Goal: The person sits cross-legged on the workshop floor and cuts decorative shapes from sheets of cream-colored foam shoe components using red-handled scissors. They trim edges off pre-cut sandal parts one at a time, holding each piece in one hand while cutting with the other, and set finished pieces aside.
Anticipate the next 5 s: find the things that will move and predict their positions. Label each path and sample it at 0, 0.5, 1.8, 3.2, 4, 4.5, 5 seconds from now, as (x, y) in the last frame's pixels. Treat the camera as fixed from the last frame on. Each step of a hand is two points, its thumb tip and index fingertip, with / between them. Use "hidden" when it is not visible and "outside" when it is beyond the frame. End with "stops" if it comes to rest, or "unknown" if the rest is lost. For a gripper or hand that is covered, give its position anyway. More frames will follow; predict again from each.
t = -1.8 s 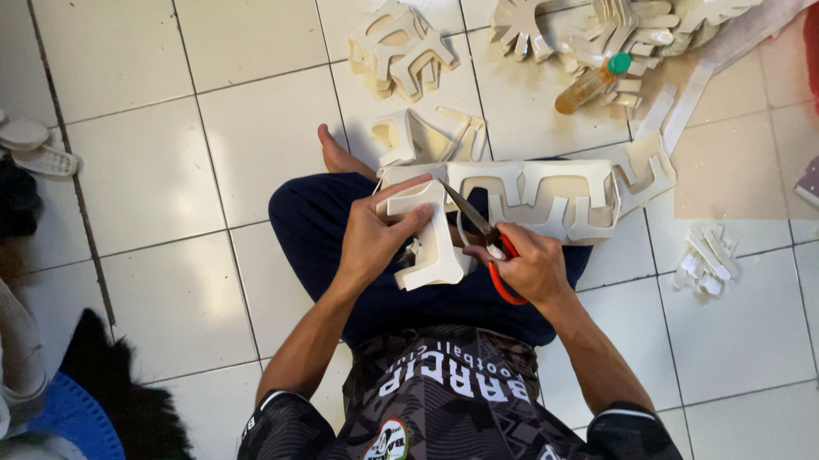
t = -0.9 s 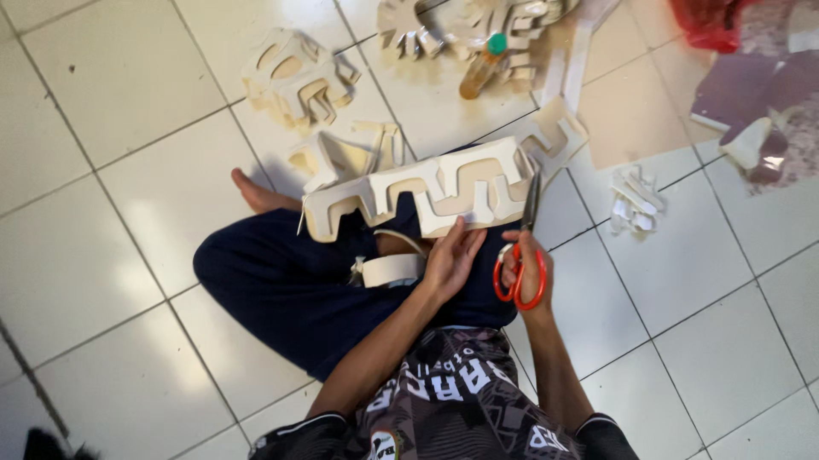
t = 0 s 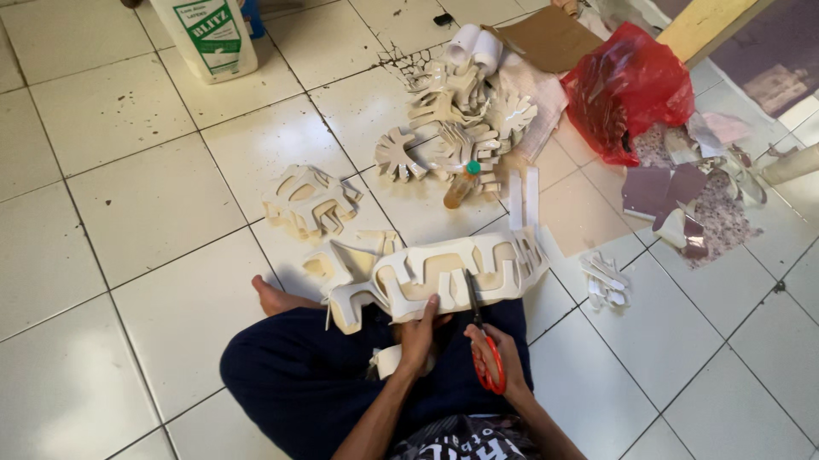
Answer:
red-handled scissors: (481, 332) (496, 337) (490, 326) (487, 327) (484, 330) (488, 341) (481, 398)
long cream foam sheet with cutouts: (442, 272) (440, 297) (444, 282) (444, 280) (443, 284) (449, 294) (459, 281)
U-shaped cream foam piece: (422, 284) (453, 309) (442, 293) (444, 291) (441, 294) (420, 311) (420, 283)
left hand: (433, 295)/(440, 293) (465, 318)/(467, 316) (457, 302)/(467, 300) (458, 303)/(471, 304) (453, 304)/(470, 308) (429, 326)/(427, 319) (440, 289)/(433, 276)
right hand: (472, 328)/(467, 339) (487, 331)/(480, 338) (480, 319)/(472, 326) (476, 323)/(472, 328) (471, 326)/(468, 330) (480, 339)/(471, 342) (475, 396)/(463, 402)

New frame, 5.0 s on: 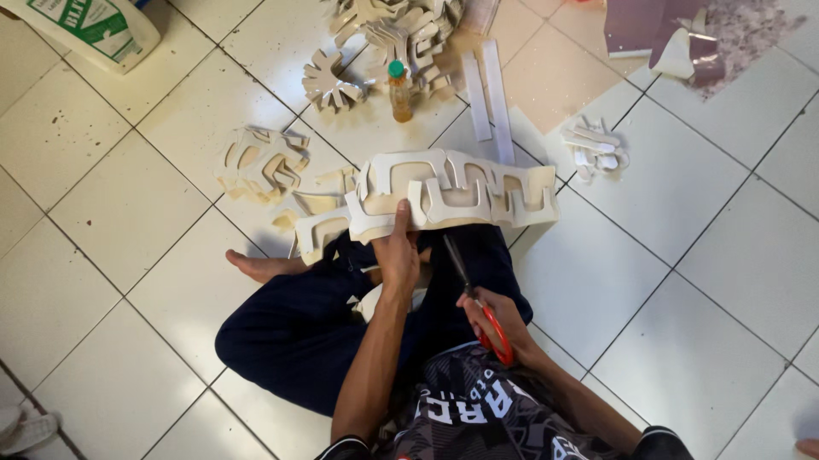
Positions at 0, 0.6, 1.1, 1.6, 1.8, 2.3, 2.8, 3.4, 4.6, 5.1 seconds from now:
red-handled scissors: (475, 299) (449, 276) (443, 274) (455, 268) (459, 259) (462, 251) (437, 271) (439, 278) (427, 267) (396, 268)
long cream foam sheet with cutouts: (429, 192) (429, 207) (432, 208) (419, 204) (416, 206) (416, 218) (413, 201) (419, 191) (418, 218) (381, 195)
U-shaped cream foam piece: (386, 207) (393, 233) (391, 240) (365, 232) (360, 239) (362, 247) (374, 243) (382, 236) (378, 309) (290, 243)
left hand: (406, 206)/(400, 195) (418, 237)/(406, 226) (415, 245)/(396, 232) (391, 242)/(387, 227) (389, 248)/(382, 227) (377, 268)/(370, 234) (374, 248)/(364, 221) (345, 225)/(340, 203) (351, 283)/(348, 251) (301, 275)/(297, 264)
right hand: (467, 298)/(460, 306) (446, 274)/(443, 296) (442, 270)/(435, 290) (453, 266)/(444, 282) (450, 261)/(452, 278) (452, 263)/(471, 272) (424, 266)/(423, 281) (428, 277)/(422, 286) (424, 269)/(442, 285) (391, 270)/(389, 282)

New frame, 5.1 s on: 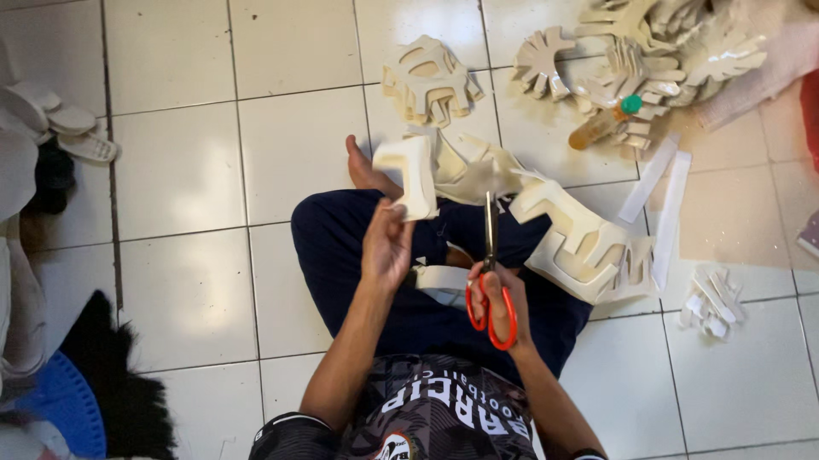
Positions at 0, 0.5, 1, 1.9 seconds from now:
red-handled scissors: (490, 273) (444, 253) (366, 258) (477, 239)
U-shaped cream foam piece: (412, 176) (343, 208) (268, 262) (379, 161)
left hand: (400, 210)/(402, 197) (374, 212)/(380, 196) (293, 254)/(297, 243) (415, 170)/(413, 160)
right hand: (488, 273)/(470, 278) (431, 255)/(431, 268) (350, 275)/(355, 264) (469, 236)/(461, 243)

